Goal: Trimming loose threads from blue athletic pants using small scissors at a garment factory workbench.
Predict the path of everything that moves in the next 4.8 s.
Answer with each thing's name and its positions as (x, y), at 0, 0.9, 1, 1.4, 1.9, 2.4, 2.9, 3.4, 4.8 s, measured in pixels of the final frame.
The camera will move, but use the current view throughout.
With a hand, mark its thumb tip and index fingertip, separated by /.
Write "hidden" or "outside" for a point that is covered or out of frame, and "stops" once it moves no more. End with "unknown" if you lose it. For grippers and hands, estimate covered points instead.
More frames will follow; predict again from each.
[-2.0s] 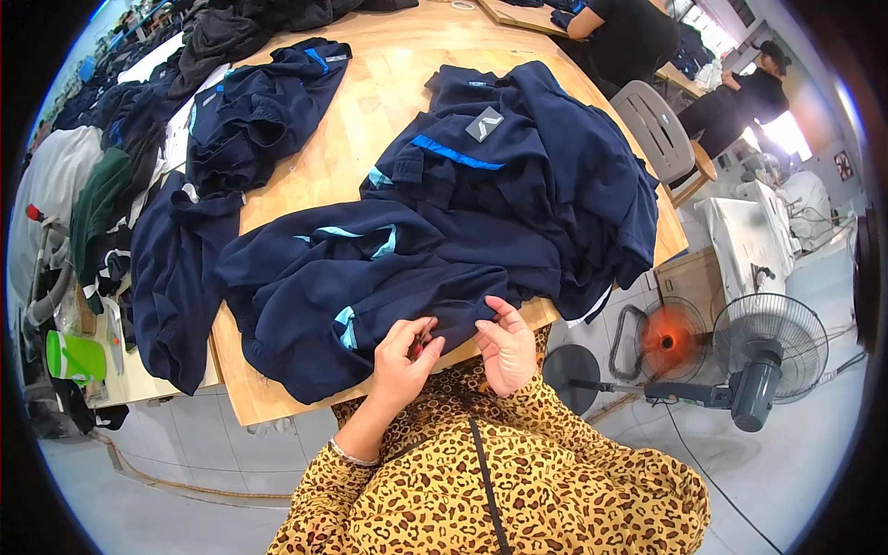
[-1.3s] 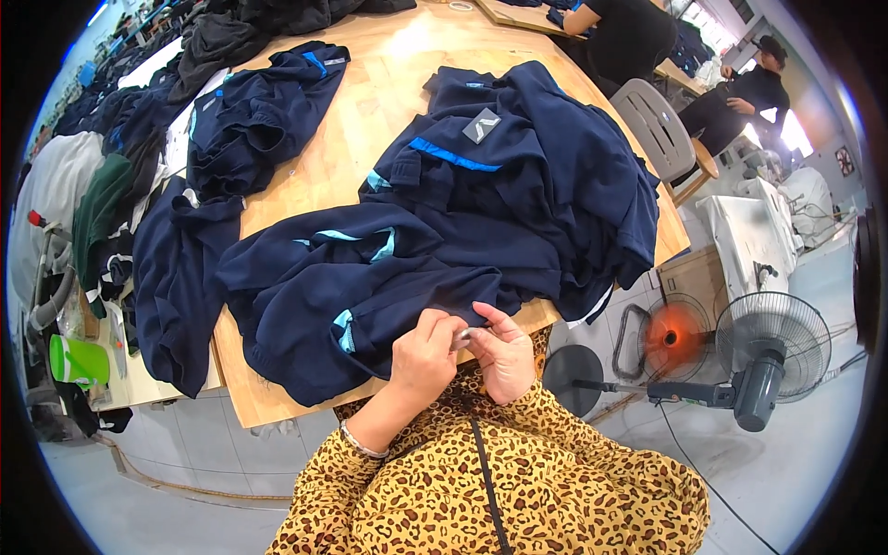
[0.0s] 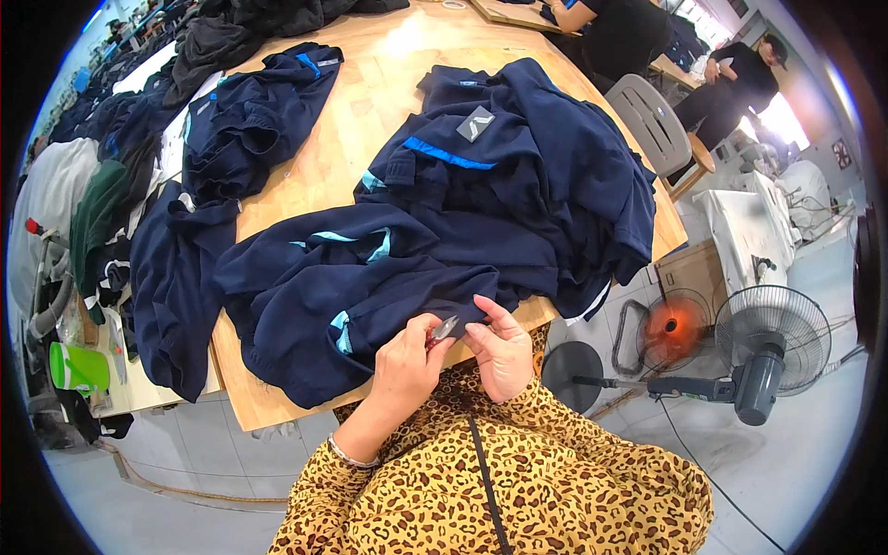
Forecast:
navy athletic pants with light blue stripes: (347, 291) (346, 291) (346, 291) (346, 292) (347, 291) (346, 292) (329, 287) (332, 289) (332, 293)
small thread snips: (441, 330) (432, 342) (434, 338) (421, 345) (443, 367) (451, 382) (364, 286) (385, 282) (405, 310)
left hand: (449, 339)/(435, 322) (452, 342)/(437, 319) (455, 345)/(440, 320) (447, 351)/(436, 332) (439, 363)/(442, 348) (441, 373)/(452, 356) (387, 283)/(387, 294) (408, 284)/(408, 291) (432, 310)/(432, 318)
right hand: (474, 325)/(476, 298) (473, 329)/(476, 301) (474, 328)/(477, 300) (488, 321)/(486, 294) (491, 320)/(493, 289) (488, 325)/(494, 289) (468, 315)/(465, 329) (447, 314)/(434, 298) (451, 331)/(440, 303)

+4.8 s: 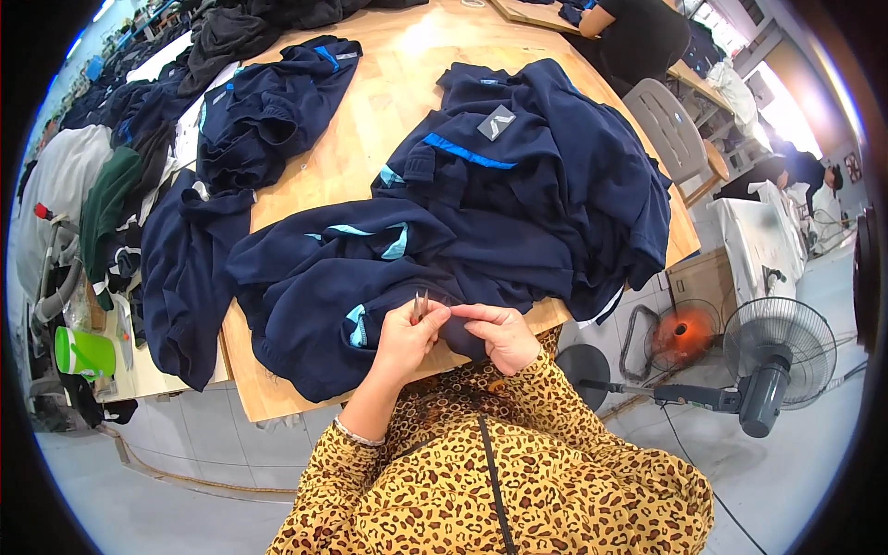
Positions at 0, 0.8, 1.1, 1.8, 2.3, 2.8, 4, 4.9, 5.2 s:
small thread snips: (419, 307) (430, 300) (439, 332) (440, 339) (440, 341) (440, 343) hidden (376, 313) hidden
left hand: (447, 308)/(446, 315) (447, 314)/(440, 294) (444, 344)/(436, 320) (446, 348)/(432, 327) (444, 350)/(433, 331) (447, 351)/(435, 331) (443, 330)/(438, 303) (404, 313)/(404, 319) (403, 369)/(404, 365)
right hand: (465, 329)/(454, 301) (464, 312)/(458, 313) (464, 307)/(462, 311) (457, 318)/(453, 320) unknown

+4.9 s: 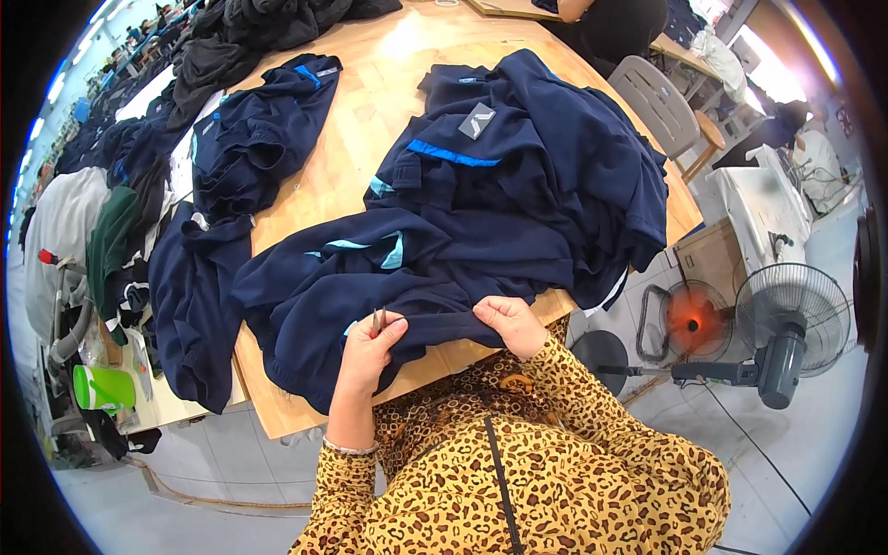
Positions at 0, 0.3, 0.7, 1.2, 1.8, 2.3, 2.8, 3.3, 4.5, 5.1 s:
navy athletic pants with light blue stripes: (355, 294) (359, 300) (357, 305) (354, 303) (356, 303) (302, 332) (271, 329) (274, 160) (350, 265) (349, 268)
small thread snips: (377, 323) hidden hidden hidden hidden hidden hidden hidden (418, 355) (382, 370)
left hand: (405, 320)/(406, 326) (410, 375)/(411, 371) (358, 357)/(339, 345) (318, 363)/(307, 369) (363, 377)/(352, 372) (174, 404)/(167, 381) (71, 331)/(75, 316) (72, 403)/(68, 382) (418, 340)/(421, 327) (388, 344)/(387, 340)
right hand: (475, 306)/(470, 321) (484, 349)/(486, 351) (487, 340)/(498, 331) (541, 301)/(540, 297) (556, 291)/(571, 268) (507, 295)/(506, 275) (396, 181)/(393, 182) (554, 150)/(537, 142) (455, 303)/(434, 309) (532, 263)/(513, 239)

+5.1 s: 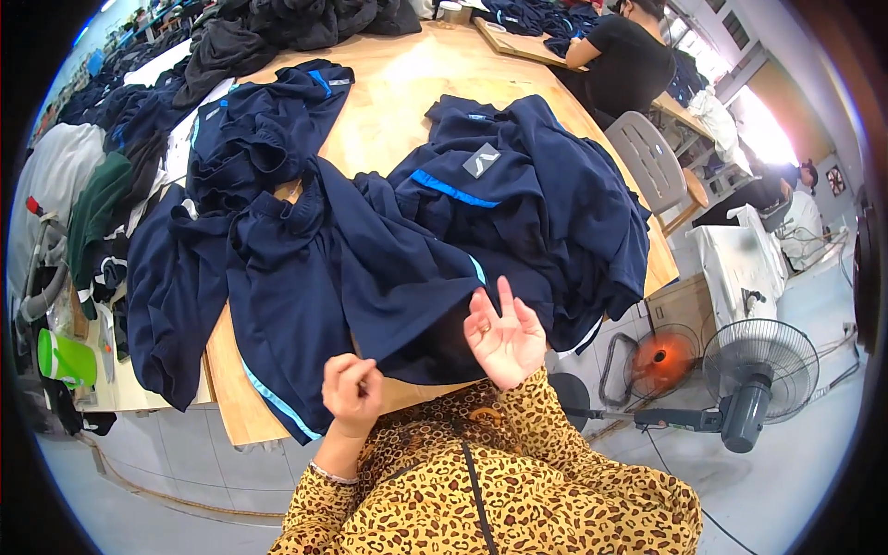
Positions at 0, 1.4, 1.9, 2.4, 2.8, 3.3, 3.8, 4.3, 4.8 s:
small thread snips: (361, 390) (359, 378) (391, 379) (414, 362) (415, 359) (412, 357) (409, 354) (405, 352) (425, 356)
left hand: (368, 365)/(370, 361) (372, 364)/(380, 359) (403, 370)/(407, 348) (437, 354)/(438, 339) (438, 360)/(437, 355) (431, 345)/(429, 344) (439, 350)/(435, 350) (435, 349)/(432, 353) (448, 358)/(448, 365)
right hand: (518, 302)/(502, 278) (525, 314)/(490, 314) (526, 315)/(484, 311) (480, 355)/(473, 347) (453, 361)/(449, 343) (462, 357)/(451, 357) (456, 355)/(448, 349) (454, 362)/(451, 351) (481, 354)/(475, 341)

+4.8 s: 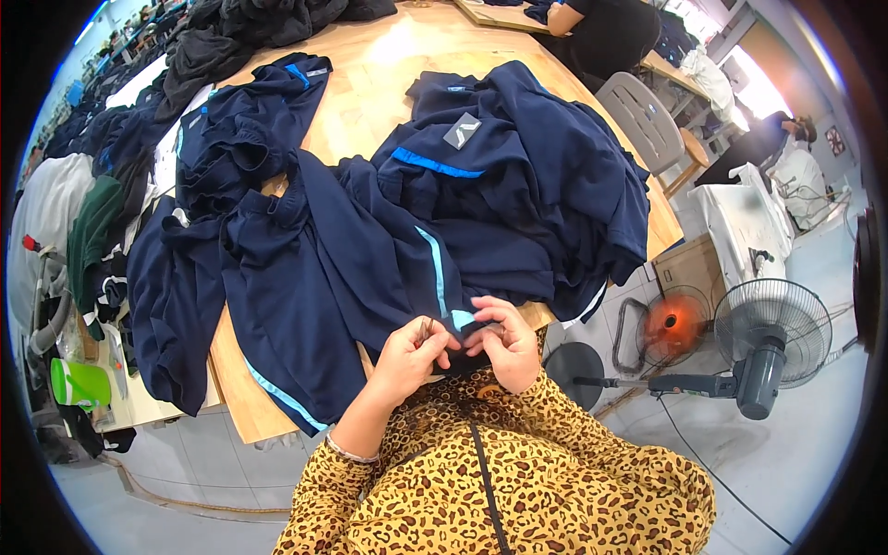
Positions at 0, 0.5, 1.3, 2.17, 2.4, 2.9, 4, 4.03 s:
small thread snips: (423, 337) (424, 338) (429, 342) (446, 358) (445, 359) (444, 360) (409, 302) (406, 306)
left hand: (447, 337)/(449, 345) (447, 334)/(449, 341) (458, 344)/(453, 338) (454, 373)/(445, 345) (453, 374)/(446, 348) (450, 376)/(442, 349) (428, 310)/(423, 311) (427, 309)/(424, 311)
right hand: (482, 330)/(474, 318) (474, 332)/(459, 322) (481, 324)/(473, 323) (467, 343)/(463, 342) (464, 345)/(461, 343) (465, 342)/(462, 342) (507, 349)/(511, 338) (504, 347)/(509, 331)

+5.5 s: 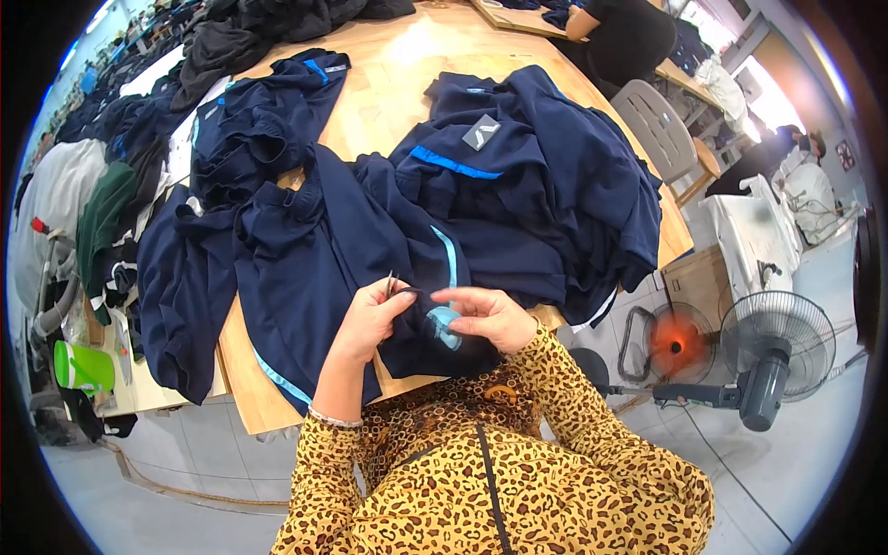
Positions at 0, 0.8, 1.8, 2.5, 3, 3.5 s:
small thread snips: (390, 287) (413, 329) (407, 320) (424, 328) stops
left hand: (416, 294)/(415, 296) (429, 314)/(425, 311) (430, 317)/(430, 320) (437, 337)/(414, 317) (433, 331)/(413, 315) (436, 314)/(432, 310)

